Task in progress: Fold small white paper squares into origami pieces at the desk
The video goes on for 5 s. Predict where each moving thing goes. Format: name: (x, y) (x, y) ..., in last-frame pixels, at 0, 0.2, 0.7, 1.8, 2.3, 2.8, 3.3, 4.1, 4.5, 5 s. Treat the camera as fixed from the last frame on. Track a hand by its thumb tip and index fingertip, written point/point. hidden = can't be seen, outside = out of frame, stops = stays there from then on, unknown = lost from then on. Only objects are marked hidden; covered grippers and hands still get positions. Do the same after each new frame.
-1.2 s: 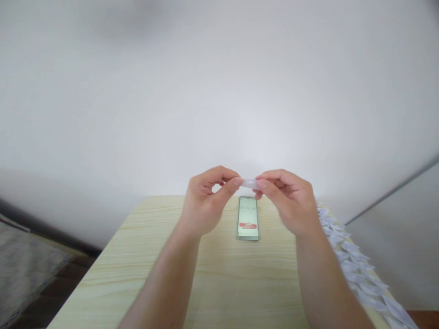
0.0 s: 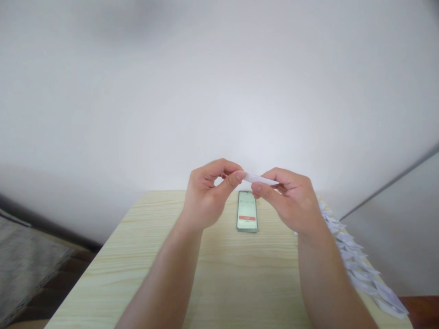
small folded white origami boat: (258, 179) (264, 182) (256, 261) (259, 292) (306, 274) (340, 258) (339, 259) hidden hidden hidden
white paper square: (192, 215) (192, 215) (192, 215) (192, 215) (192, 215) (197, 216) (198, 218) (241, 270) (240, 293) (243, 305)
left hand: (245, 174)/(244, 180) (251, 177)/(248, 184) (244, 262)/(243, 263) (250, 300)/(254, 288) (230, 289)/(232, 281) (197, 235)/(191, 223) (195, 235)/(194, 228) (228, 310)/(235, 298) (228, 312)/(229, 296) (222, 310)/(230, 307)
right hand: (255, 184)/(256, 190) (265, 188)/(260, 193) (273, 271)/(265, 261) (272, 294)/(268, 290) (321, 276)/(314, 273) (346, 253)/(339, 253) (341, 252)/(336, 249) (244, 287)/(249, 257) (250, 313)/(255, 266) (250, 312)/(245, 308)

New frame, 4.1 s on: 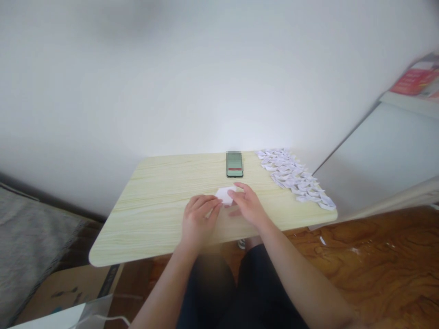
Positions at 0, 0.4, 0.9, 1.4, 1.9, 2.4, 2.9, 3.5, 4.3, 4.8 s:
white paper square: (228, 195) (226, 205) (227, 212) (226, 213) (226, 211) (226, 212) (223, 210) (220, 177) stops
left hand: (219, 207)/(223, 203) (219, 206)/(220, 203) (216, 209)/(220, 207) (215, 209)/(220, 207) (215, 209)/(220, 206) (217, 211)/(220, 204) (223, 205)/(222, 208) (219, 173)/(218, 175) (218, 175)/(217, 181) (217, 176)/(217, 180)
right hand: (229, 193)/(233, 184) (232, 203)/(236, 184) (234, 207)/(231, 206) (239, 205)/(230, 207) (234, 207)/(231, 197) (234, 207)/(234, 196) (229, 204)/(225, 191) (223, 172)/(227, 178) stops

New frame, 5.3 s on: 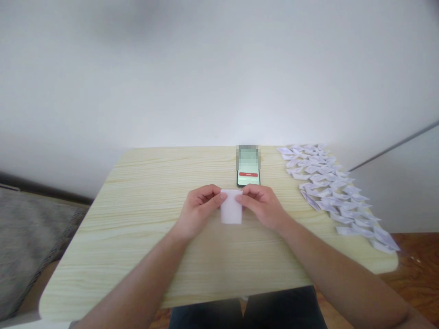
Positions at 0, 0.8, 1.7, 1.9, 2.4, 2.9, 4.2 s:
white paper square: (231, 207) (231, 212) (232, 211) (232, 210) (233, 211) (234, 205) (237, 199)
left hand: (225, 195)/(224, 201) (227, 197)/(223, 206) (230, 199)/(226, 209) (230, 198)/(226, 208) (232, 199)/(226, 211) (231, 197)/(222, 210) (230, 197)/(220, 209)
right hand: (236, 198)/(241, 204) (238, 199)/(240, 204) (237, 198)/(238, 205) (237, 197)/(239, 204) (237, 198)/(239, 205) (239, 193)/(243, 201) (243, 187)/(245, 195)

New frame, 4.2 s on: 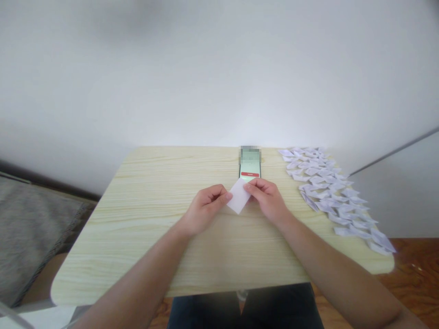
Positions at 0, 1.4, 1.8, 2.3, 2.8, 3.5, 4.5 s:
left hand: (232, 194)/(222, 206) (230, 197)/(228, 200) (232, 197)/(228, 200) (230, 195)/(225, 193) (228, 194)/(224, 190) (227, 195)/(229, 193) (235, 201)/(234, 200)
right hand: (245, 185)/(247, 193) (243, 189)/(246, 197) (238, 196)/(241, 194) (240, 193)/(240, 189) (239, 195)/(238, 191) (244, 195)/(239, 191) (244, 192)/(243, 179)

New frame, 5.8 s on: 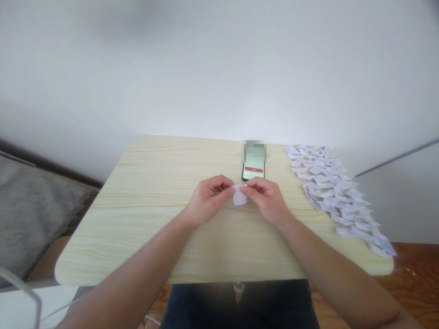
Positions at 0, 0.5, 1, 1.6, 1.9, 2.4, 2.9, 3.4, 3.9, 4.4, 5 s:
white paper square: (240, 195) (238, 199) (237, 193) (235, 186) (234, 185) (235, 194) (238, 193) (234, 192) (235, 189) (236, 185) (239, 189)
left hand: (236, 189)/(235, 192) (235, 190)/(234, 195) (232, 186)/(230, 189) (229, 181)/(227, 184) (228, 181)/(225, 184) (226, 186)/(233, 178) (228, 184)/(237, 181) (233, 187)/(231, 186) (232, 182)/(234, 187) (233, 183)/(233, 184) (233, 196)/(234, 193)

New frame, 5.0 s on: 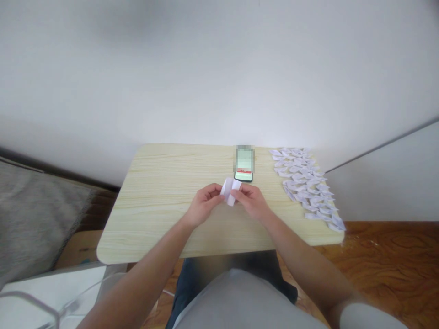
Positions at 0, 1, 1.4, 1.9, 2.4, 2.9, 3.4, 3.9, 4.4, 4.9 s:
white paper square: (230, 191) (249, 194) (248, 203) (251, 208) (252, 207) (250, 212) (250, 214) (250, 213) (253, 209) (248, 196)
left hand: (226, 196)/(227, 193) (235, 195)/(235, 202) (241, 202)/(239, 200) (237, 200)/(240, 197) (237, 201)/(243, 199) (244, 205)/(244, 205) (245, 207)/(243, 212) (245, 205)/(241, 212) (246, 210)/(237, 220) (243, 198)/(241, 194)
right hand: (232, 192)/(231, 197) (255, 203)/(252, 196) (254, 202)/(249, 194) (258, 201)/(256, 196) (259, 199)/(254, 190) (255, 205)/(255, 207) (254, 205)/(254, 208) (256, 201)/(254, 207) (256, 196)/(255, 198) (251, 200)/(250, 198)

